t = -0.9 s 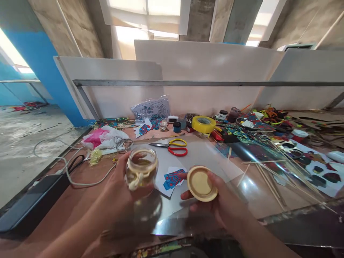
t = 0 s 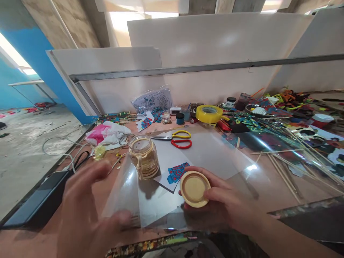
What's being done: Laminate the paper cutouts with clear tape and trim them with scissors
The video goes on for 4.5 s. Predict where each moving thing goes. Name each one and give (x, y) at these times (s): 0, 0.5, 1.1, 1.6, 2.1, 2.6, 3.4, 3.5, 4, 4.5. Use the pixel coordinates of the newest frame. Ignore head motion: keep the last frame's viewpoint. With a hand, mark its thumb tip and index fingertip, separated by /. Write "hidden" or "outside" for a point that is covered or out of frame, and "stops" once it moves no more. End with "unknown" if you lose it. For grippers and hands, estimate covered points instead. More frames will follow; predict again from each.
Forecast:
cream jar lid: (195, 188) (186, 205) (188, 204) (187, 197) (180, 195) (182, 195) (188, 191) (190, 195) (188, 207) (200, 195)
left hand: (130, 197)/(106, 160) (173, 195)/(180, 188) (185, 194)/(189, 184) (179, 200)/(181, 187) (178, 179)/(179, 174) (173, 179)/(182, 170) (179, 192)/(178, 162) (178, 191)/(182, 166) (176, 184)/(175, 187) (179, 198)/(184, 196)
right hand: (200, 196)/(186, 172) (191, 205)/(177, 178) (193, 198)/(184, 183) (191, 197)/(188, 186) (187, 198)/(178, 170) (201, 219)/(175, 166) (200, 218)/(188, 172) (200, 224)/(189, 173) (201, 247)/(181, 185) (215, 227)/(188, 166)

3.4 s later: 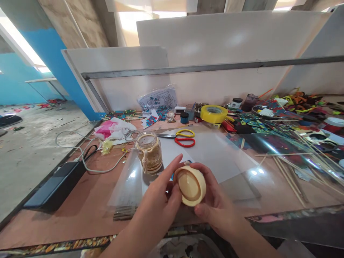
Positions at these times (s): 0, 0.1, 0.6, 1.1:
cream jar lid: (190, 185) (192, 188) (190, 199) (201, 188)
left hand: (181, 186)/(182, 158) (180, 185)/(185, 162) (179, 177)/(177, 181) (181, 189)/(186, 188)
right hand: (201, 208)/(191, 167) (201, 213)/(191, 168) (201, 234)/(184, 179) (215, 216)/(191, 162)

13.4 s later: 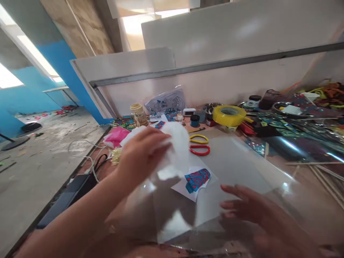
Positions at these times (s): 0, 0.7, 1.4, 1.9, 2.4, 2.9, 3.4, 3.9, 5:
blue and red paper cutout: (196, 181) (196, 181) (190, 175) (190, 174) (186, 176) (186, 176) (188, 173) (185, 149) (189, 141)
crumpled white tissue: (171, 149) (213, 218) (204, 227) (228, 194) (140, 132) (136, 140) (133, 140) stops
left hand: (168, 144)/(171, 141) (198, 241)/(203, 226) (185, 178)/(189, 173) (188, 174)/(191, 161) (132, 137)/(139, 130) (138, 141)/(138, 139) (189, 153)/(191, 152) (188, 149)/(184, 158) (189, 205)/(190, 178)
right hand: (243, 231)/(233, 186) (216, 251)/(208, 211) (216, 250)/(198, 238) (238, 188)/(226, 176) (195, 166)/(192, 158) (207, 159)/(201, 154) (192, 172)/(191, 165) (193, 135)/(193, 143) (189, 147)/(188, 147)

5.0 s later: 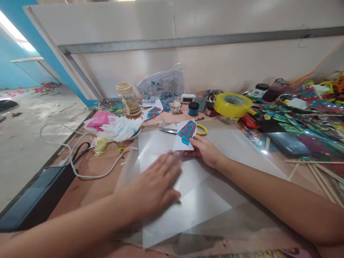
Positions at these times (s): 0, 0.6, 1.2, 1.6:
crumpled white tissue: (119, 129) (125, 126) (118, 123) (125, 117)
left hand: (180, 208)/(184, 176) (135, 136)/(136, 125) (124, 129)/(122, 122) (118, 121)/(122, 113)

